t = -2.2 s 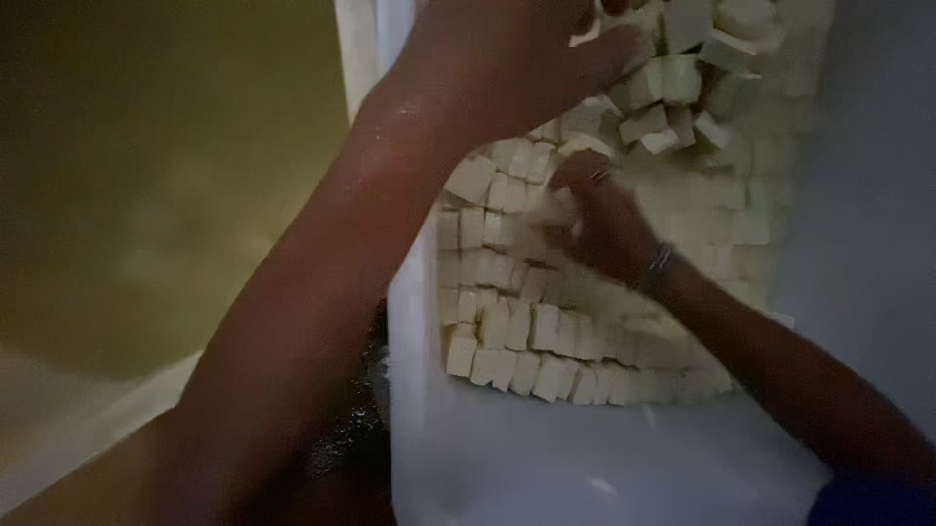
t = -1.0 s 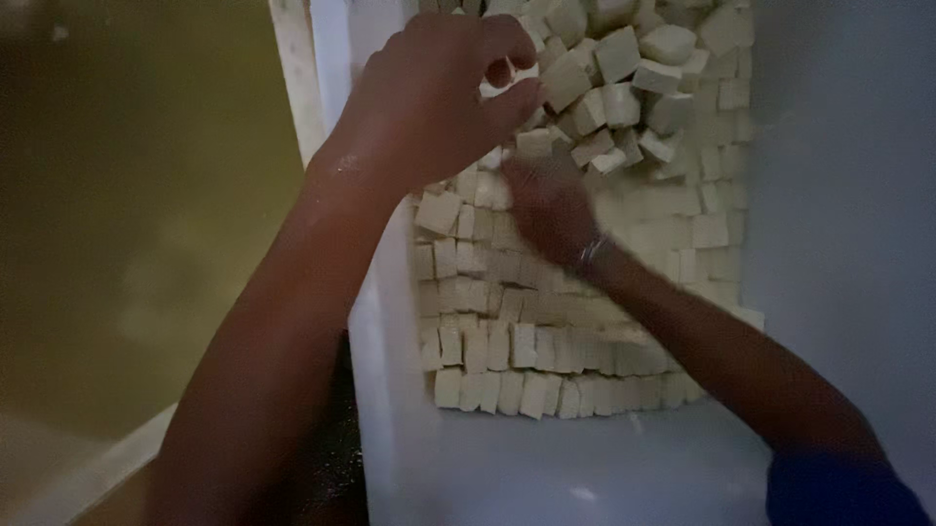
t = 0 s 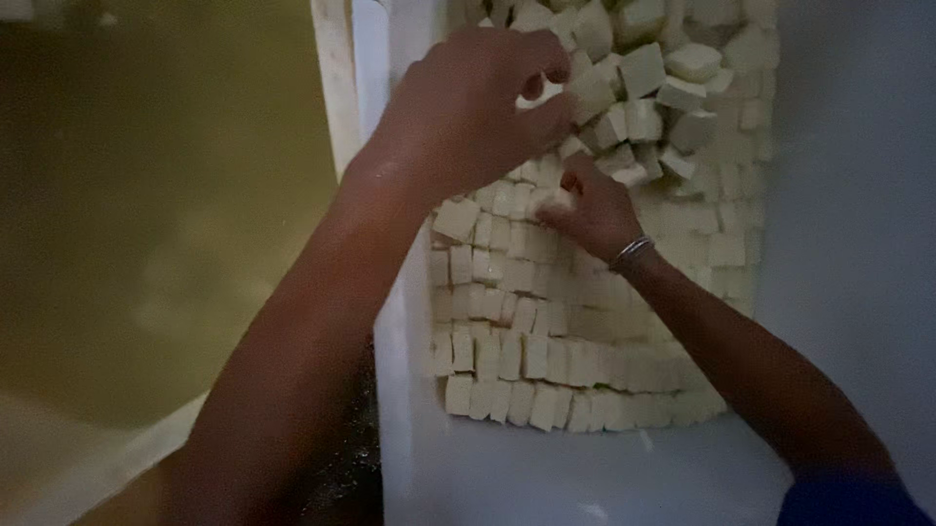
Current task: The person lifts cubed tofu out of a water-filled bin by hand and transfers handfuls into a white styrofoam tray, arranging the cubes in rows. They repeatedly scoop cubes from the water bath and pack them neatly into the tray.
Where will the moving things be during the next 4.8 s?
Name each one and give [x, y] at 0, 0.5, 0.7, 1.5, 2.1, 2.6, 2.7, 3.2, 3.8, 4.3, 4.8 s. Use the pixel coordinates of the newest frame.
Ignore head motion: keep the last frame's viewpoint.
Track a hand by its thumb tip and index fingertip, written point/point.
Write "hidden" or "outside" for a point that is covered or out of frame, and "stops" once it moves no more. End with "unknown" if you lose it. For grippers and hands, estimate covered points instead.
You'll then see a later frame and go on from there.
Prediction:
white tofu cube: [456, 219] [456, 219] [456, 219] [481, 199] hidden hidden hidden [726, 316] stops
white tofu cube: [693, 61] [693, 61] [693, 61] [693, 61] [693, 61] [693, 61] [693, 61] [681, 72] [696, 47] [670, 43] [734, 68]
left hand: [562, 108]/[549, 77] [574, 101]/[552, 72] [576, 97]/[557, 67] [575, 75]/[559, 50] [529, 109]/[519, 83] [529, 114]/[526, 77] [526, 119]/[523, 81] [532, 133]/[524, 98] [535, 133]/[522, 103] [541, 125]/[536, 93] [542, 124]/[534, 91]
right hand: [539, 216]/[565, 186] [439, 214]/[441, 174] [450, 207]/[452, 163] [498, 229]/[492, 178] [723, 338]/[688, 310] [691, 318]/[690, 302] [687, 268]/[689, 260] [641, 131]/[666, 101] [664, 76]/[695, 37] [642, 67]/[684, 33] [690, 96]/[744, 60]

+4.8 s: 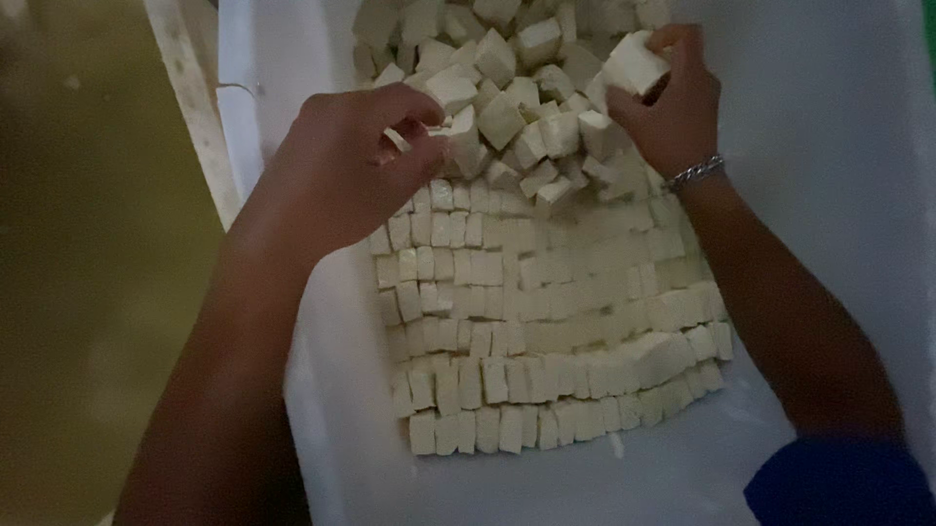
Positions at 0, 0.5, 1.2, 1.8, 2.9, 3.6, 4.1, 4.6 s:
white tofu cube: [635, 64] [572, 109] [576, 88] [580, 195] [596, 336] stops
white tofu cube: [648, 53] [648, 53] [648, 53] [648, 53] [648, 53] [627, 50] [597, 99] [488, 116]
left hand: [446, 151]/[435, 119] [454, 147]/[443, 117] [460, 146]/[446, 114] [440, 154]/[428, 119] [442, 159]/[430, 120] [445, 164]/[432, 135] [447, 155]/[439, 125] [439, 120]/[433, 92]
right hand: [610, 94]/[652, 53] [557, 133]/[589, 94] [553, 131]/[594, 76] [603, 230]/[594, 173] [595, 272]/[587, 262] [617, 77]/[629, 46] [597, 125]/[602, 83] [483, 136]/[491, 107]

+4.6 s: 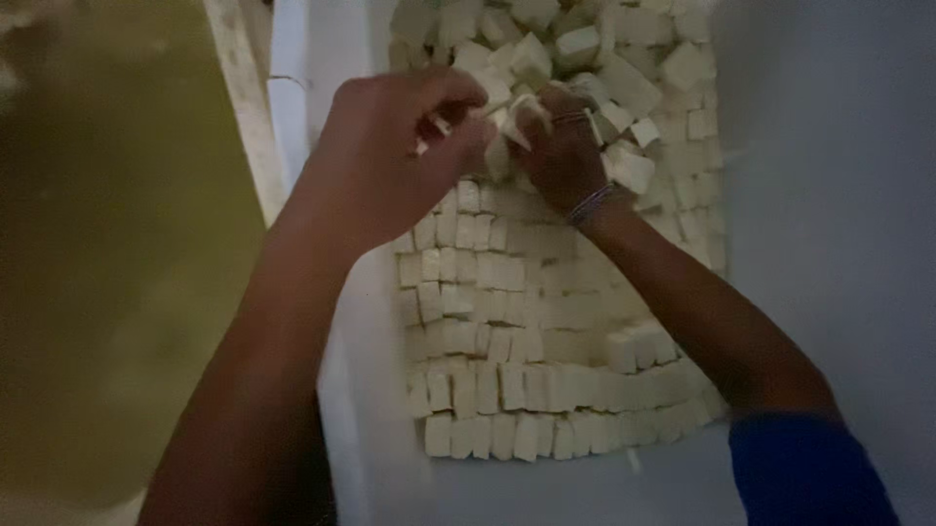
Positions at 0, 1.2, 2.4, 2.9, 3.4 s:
white tofu cube: [524, 120] hidden [568, 193] [562, 341] [545, 353]
left hand: [485, 122]/[479, 92] [497, 86]/[488, 75] unknown
right hand: [514, 140]/[526, 110] [471, 85]/[486, 63] [591, 250]/[611, 212] [599, 351]/[557, 334] [569, 370]/[527, 328]

